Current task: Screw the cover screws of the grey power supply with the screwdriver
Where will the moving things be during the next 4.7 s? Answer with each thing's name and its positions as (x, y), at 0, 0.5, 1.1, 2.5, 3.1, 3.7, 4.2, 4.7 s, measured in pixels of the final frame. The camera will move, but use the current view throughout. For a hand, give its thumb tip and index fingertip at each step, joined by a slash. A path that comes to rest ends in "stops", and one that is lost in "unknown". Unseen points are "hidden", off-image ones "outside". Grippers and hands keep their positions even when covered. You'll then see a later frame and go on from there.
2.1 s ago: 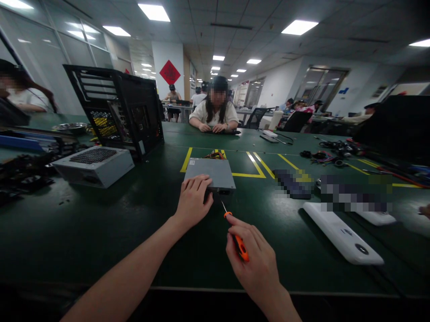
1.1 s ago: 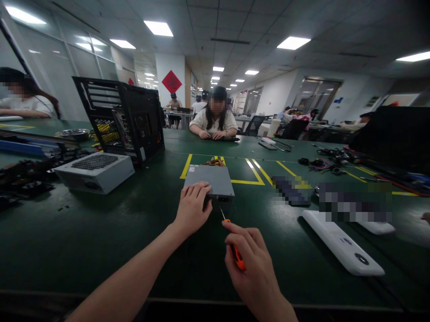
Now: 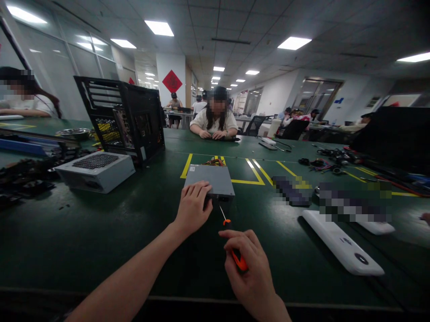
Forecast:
orange and black screwdriver: (232, 239) (233, 239) (233, 239) (233, 241) (234, 242) (233, 241) (233, 241) (247, 243)
right hand: (232, 251)/(227, 252) (234, 249)/(228, 251) (235, 250)/(227, 251) (233, 251)/(225, 253) (233, 255)/(226, 256) (233, 253)/(226, 254) (232, 253)/(225, 252) (244, 254)/(238, 253)

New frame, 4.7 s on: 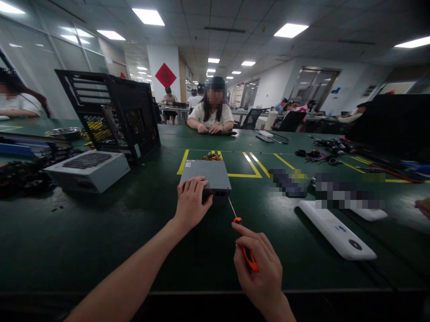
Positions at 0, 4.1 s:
grey power supply with coloured wires: (206, 177) (170, 207)
orange and black screwdriver: (243, 236) (217, 232)
left hand: (209, 194)/(209, 184) (139, 190)/(139, 209)
right hand: (240, 247)/(234, 246) (199, 221)/(208, 187)

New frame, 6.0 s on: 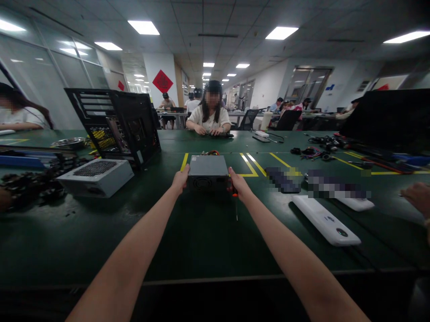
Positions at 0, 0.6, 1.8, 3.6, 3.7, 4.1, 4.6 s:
orange and black screwdriver: (235, 196) (239, 196) (236, 192) hidden (240, 229) (219, 220) (221, 221)
small metal screw: hidden hidden hidden (225, 205) (218, 197) (208, 190) (207, 187)
left hand: (189, 163)/(189, 172) (211, 190)/(215, 193) (205, 202)/(205, 201) (225, 203)/(225, 197) (218, 196)/(218, 190) (206, 184)/(206, 184) (205, 185)/(209, 186)

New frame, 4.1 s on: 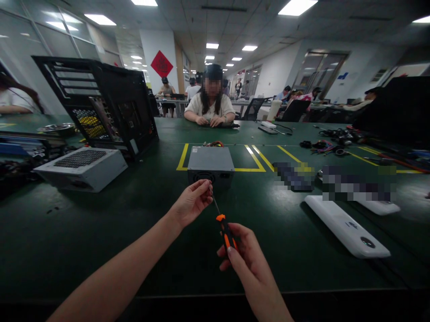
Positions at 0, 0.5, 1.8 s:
right hand: (229, 244)/(226, 229) (230, 228)/(226, 231) (232, 220)/(224, 224)

